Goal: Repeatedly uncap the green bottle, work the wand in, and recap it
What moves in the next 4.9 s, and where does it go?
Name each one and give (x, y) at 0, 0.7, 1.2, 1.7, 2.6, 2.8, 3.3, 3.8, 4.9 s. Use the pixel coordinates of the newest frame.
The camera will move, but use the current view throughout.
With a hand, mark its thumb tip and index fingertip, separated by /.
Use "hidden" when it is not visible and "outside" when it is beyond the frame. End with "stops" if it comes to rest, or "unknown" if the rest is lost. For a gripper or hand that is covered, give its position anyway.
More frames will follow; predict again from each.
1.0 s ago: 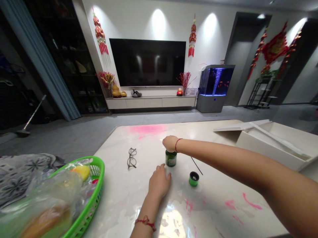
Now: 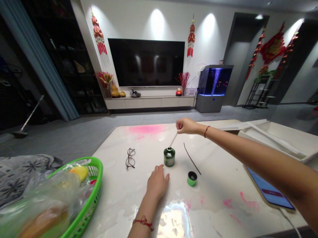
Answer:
dark green glass bottle: (169, 157) (169, 157) (169, 157) (169, 157) (169, 162) (167, 164) (175, 166) (184, 171) (176, 165)
shiny green cap: (192, 178) (192, 178) (192, 178) (175, 140) (169, 151) (167, 155) (175, 155) (183, 155) (175, 150)
thin white wand: (173, 139) (190, 152) hidden hidden hidden hidden hidden hidden (199, 153)
left hand: (167, 174)/(163, 166) (167, 175)/(165, 167) (167, 177)/(166, 171) (167, 176)/(166, 170) (174, 168)/(164, 154) (174, 166)/(165, 155) (182, 169)/(174, 160) (189, 176)/(184, 163) (181, 167)/(174, 156)
right hand: (179, 132)/(178, 131) (196, 152)/(191, 152) (194, 175)/(189, 165) (175, 145)/(179, 139) (170, 158)/(166, 150) (170, 163)/(164, 154) (174, 162)/(174, 145) (189, 162)/(180, 155) (180, 150)/(178, 139)

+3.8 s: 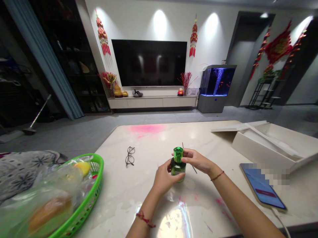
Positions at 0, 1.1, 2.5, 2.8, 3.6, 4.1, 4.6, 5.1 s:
dark green glass bottle: (178, 169) (171, 164) (169, 164) (172, 164) (166, 153) (165, 153) stops
shiny green cap: (178, 154) (170, 149) (174, 155) (172, 154) (165, 143) stops
thin black stick: (192, 167) (192, 167) (192, 167) (192, 167) (192, 167) (183, 152) (171, 166) (173, 164)
left hand: (183, 174)/(180, 162) (176, 165)/(170, 155) (174, 171)/(169, 157) (166, 172)/(160, 160) (162, 174)/(162, 169) (163, 174)/(162, 171) stops
right hand: (182, 161)/(175, 154) (174, 149)/(174, 138) (169, 159)/(170, 157) (168, 167)/(169, 154) (162, 159)/(165, 150) (189, 156)/(191, 154) (174, 154)/(171, 152) (158, 150)/(167, 142)

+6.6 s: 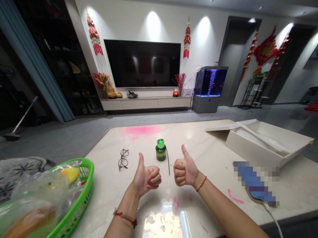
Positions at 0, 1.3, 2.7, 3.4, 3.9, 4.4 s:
dark green glass bottle: (161, 154) (161, 154) (160, 165) (162, 175) (164, 179) (164, 175)
shiny green cap: (160, 143) (161, 143) (160, 152) (163, 161) (165, 165) (165, 164)
left hand: (143, 155)/(150, 178) (159, 161)/(158, 168) (152, 174)/(148, 166) (154, 183)/(155, 180) (168, 199)/(160, 187) (168, 181)/(163, 170)
right hand: (172, 155)/(183, 166) (157, 147)/(160, 144) (157, 158)/(160, 156) (159, 168)/(162, 165) (161, 173)/(164, 170) (160, 173)/(165, 169)

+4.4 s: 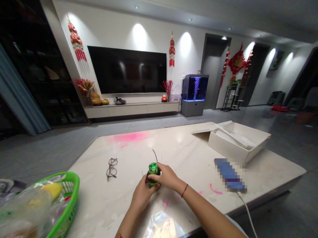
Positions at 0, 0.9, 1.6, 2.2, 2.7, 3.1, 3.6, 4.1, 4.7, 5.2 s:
left hand: (158, 185)/(153, 175) (159, 182)/(153, 173) (152, 174)/(151, 171) (151, 174)/(150, 170) (150, 174)/(153, 180) (151, 175)/(154, 176) (151, 178)/(152, 170) (158, 184)/(153, 172) stops
right hand: (149, 178)/(154, 173) (149, 174)/(154, 166) (149, 174)/(154, 166) (149, 173)/(152, 168) (151, 173)/(153, 170) (151, 173)/(152, 170) (151, 174)/(153, 170) (150, 173)/(155, 170) stops

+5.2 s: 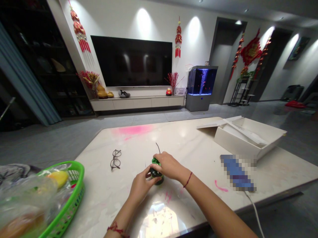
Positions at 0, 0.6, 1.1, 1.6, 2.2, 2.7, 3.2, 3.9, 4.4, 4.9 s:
right hand: (150, 166)/(155, 164) (151, 168)/(153, 156) (154, 168)/(154, 155) (156, 169)/(155, 157) (153, 172)/(156, 156) (156, 171)/(158, 158) (159, 172)/(159, 159) (160, 170)/(160, 158) (160, 172)/(160, 158) (156, 172)/(156, 158)

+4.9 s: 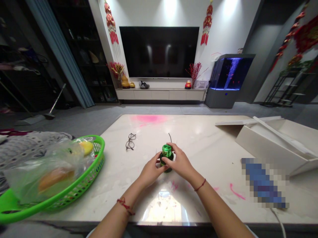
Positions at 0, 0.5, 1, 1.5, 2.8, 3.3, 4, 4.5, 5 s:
right hand: (164, 158)/(165, 144) (170, 156)/(172, 142) (171, 159)/(167, 145) (166, 158)/(166, 144) (167, 156)/(165, 145) (166, 154)/(164, 144) (167, 153)/(169, 141) stops

